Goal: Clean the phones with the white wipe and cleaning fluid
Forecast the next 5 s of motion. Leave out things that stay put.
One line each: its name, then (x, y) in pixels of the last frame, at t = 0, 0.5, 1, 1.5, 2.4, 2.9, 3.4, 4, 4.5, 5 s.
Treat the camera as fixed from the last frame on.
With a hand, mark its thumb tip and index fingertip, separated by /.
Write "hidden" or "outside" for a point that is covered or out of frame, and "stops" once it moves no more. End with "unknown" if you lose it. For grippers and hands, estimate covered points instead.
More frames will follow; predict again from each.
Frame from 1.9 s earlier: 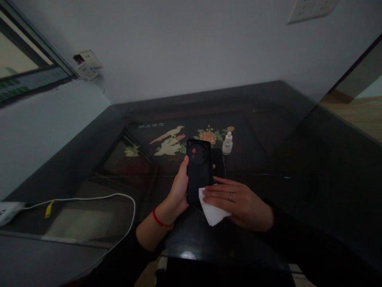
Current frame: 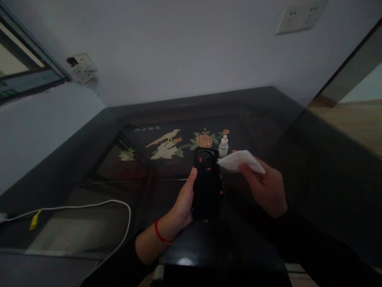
black phone with round camera: (207, 183) (212, 206) (210, 194) (214, 204) (211, 190) (210, 189) (207, 187) (201, 181) (210, 192) (206, 185)
white wipe: (240, 161) (224, 172) (224, 171) (222, 174) (224, 192) (231, 181) (231, 183) (223, 196) (236, 173) (221, 198)
left hand: (196, 169)/(213, 169) (205, 175)/(231, 191) (203, 173)/(221, 179) (206, 176)/(229, 188) (205, 175)/(210, 164) (204, 172)/(212, 163) (200, 168)/(209, 161) (192, 163)/(206, 163) (208, 171)/(215, 165) (201, 166)/(209, 160)
right hand: (239, 169)/(227, 160) (228, 174)/(214, 168) (229, 174)/(214, 166) (230, 174)/(214, 169) (230, 185)/(219, 185) (232, 179)/(222, 178) (231, 185)/(220, 181) (224, 196)/(213, 192) (239, 171)/(229, 162) (226, 193)/(214, 191)

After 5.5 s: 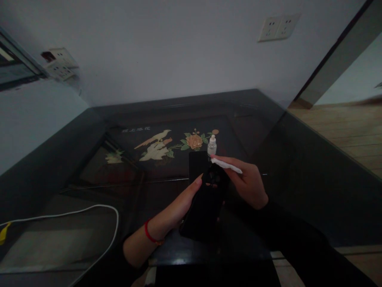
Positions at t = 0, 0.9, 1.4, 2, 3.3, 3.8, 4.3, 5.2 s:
black phone with round camera: (206, 202) (203, 205) (198, 192) (206, 206) (201, 195) (202, 199) (200, 194) (200, 193)
white wipe: (226, 165) (213, 175) (219, 169) (210, 179) (226, 176) (209, 182) (211, 173) (211, 188)
left hand: (202, 177)/(216, 177) (196, 176)/(221, 191) (188, 169)/(211, 176) (200, 180)/(217, 189) (193, 173)/(214, 183) (195, 173)/(212, 177) (192, 172)/(201, 169) (191, 172)/(204, 171)
right hand: (226, 164)/(215, 158) (216, 176)/(203, 171) (222, 171)/(209, 165) (215, 177)/(203, 165) (225, 178)/(212, 167) (213, 182)/(198, 179) (217, 175)/(202, 169) (215, 187)/(198, 183)

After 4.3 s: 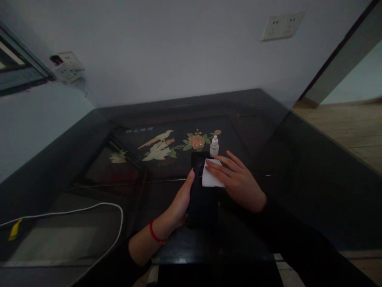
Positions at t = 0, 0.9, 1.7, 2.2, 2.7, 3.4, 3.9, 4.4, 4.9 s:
black phone with round camera: (203, 194) (202, 193) (205, 193) (204, 195) (205, 198) (203, 191) (202, 188) (196, 179) (193, 188)
white wipe: (213, 174) (214, 189) (229, 173) (216, 181) (208, 189) (212, 175) (213, 180) (229, 160) (217, 174)
left hand: (194, 172)/(204, 170) (194, 172)/(207, 172) (195, 172)/(217, 181) (196, 171)/(213, 175) (196, 172)/(203, 169) (195, 169)/(209, 170) (192, 169)/(200, 162) (187, 163)/(188, 153) (190, 167)/(208, 174)
right hand: (220, 176)/(204, 169) (217, 188)/(201, 183) (227, 172)/(215, 161) (221, 179)/(206, 172) (211, 185)/(197, 181) (218, 173)/(205, 169) (216, 178)/(202, 172) (228, 158)/(222, 165) (217, 173)/(205, 168)

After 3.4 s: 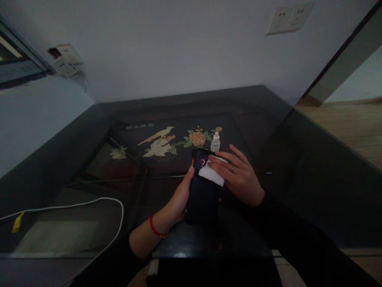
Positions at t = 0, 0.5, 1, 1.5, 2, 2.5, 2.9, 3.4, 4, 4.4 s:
black phone with round camera: (204, 187) (202, 184) (196, 176) (194, 185) (203, 189) (203, 188) (202, 187) (196, 180) (203, 188) (193, 178)
white wipe: (213, 171) (214, 177) (230, 157) (218, 170) (205, 163) (208, 168) (200, 185) (225, 171) (225, 163) (213, 185)
left hand: (195, 165)/(210, 167) (193, 165)/(201, 159) (188, 159)/(188, 150) (191, 163)/(208, 171) (198, 165)/(213, 167) (191, 163)/(209, 163) (184, 164)/(206, 168) (176, 159)/(205, 158) (186, 161)/(214, 167) (175, 157)/(197, 156)
right hand: (219, 169)/(206, 165) (217, 175)/(203, 169) (229, 154)/(223, 161) (218, 169)/(206, 164) (213, 163)/(198, 156) (213, 168)/(199, 159) (205, 184)/(190, 179) (221, 172)/(212, 162) (225, 164)/(211, 155) (211, 189)/(198, 179)

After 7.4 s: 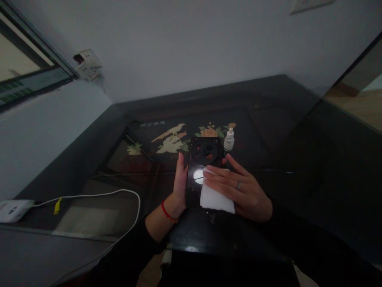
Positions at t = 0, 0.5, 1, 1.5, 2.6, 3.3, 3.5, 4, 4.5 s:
black phone with round camera: (204, 174) (206, 175) (209, 175) (201, 171) (210, 177) (211, 186) (217, 185) (210, 184) (217, 191)
white wipe: (217, 193) (231, 185) (246, 175) (236, 193) hidden (229, 184) (254, 157) (221, 180) (223, 170)
left hand: (185, 154)/(214, 149) (185, 153)/(213, 149) (189, 154)/(218, 153) (183, 151)/(212, 147) (189, 154)/(223, 155) (196, 160)/(221, 158) (199, 159)/(228, 161) (194, 156)/(219, 156) (201, 157)/(226, 157)
right hand: (222, 190)/(205, 183) (231, 183)/(218, 169) (243, 176)/(234, 157) (232, 192)/(215, 189) unknown

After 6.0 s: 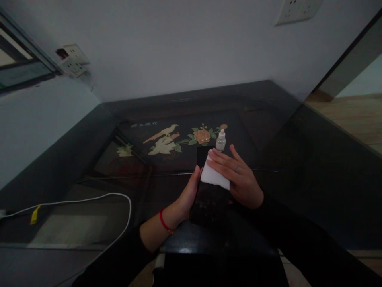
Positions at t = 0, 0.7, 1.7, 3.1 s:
black phone with round camera: (211, 191) (207, 185) (200, 180) (180, 169)
white wipe: (215, 171) (234, 170) (215, 186) (235, 146)
left hand: (197, 163)/(215, 162) (192, 160)/(212, 158) (185, 156)/(211, 156) (184, 157)/(184, 145)
right hand: (220, 173)/(207, 161) (232, 172)/(225, 155) (217, 187)/(202, 178) (240, 150)/(232, 147)

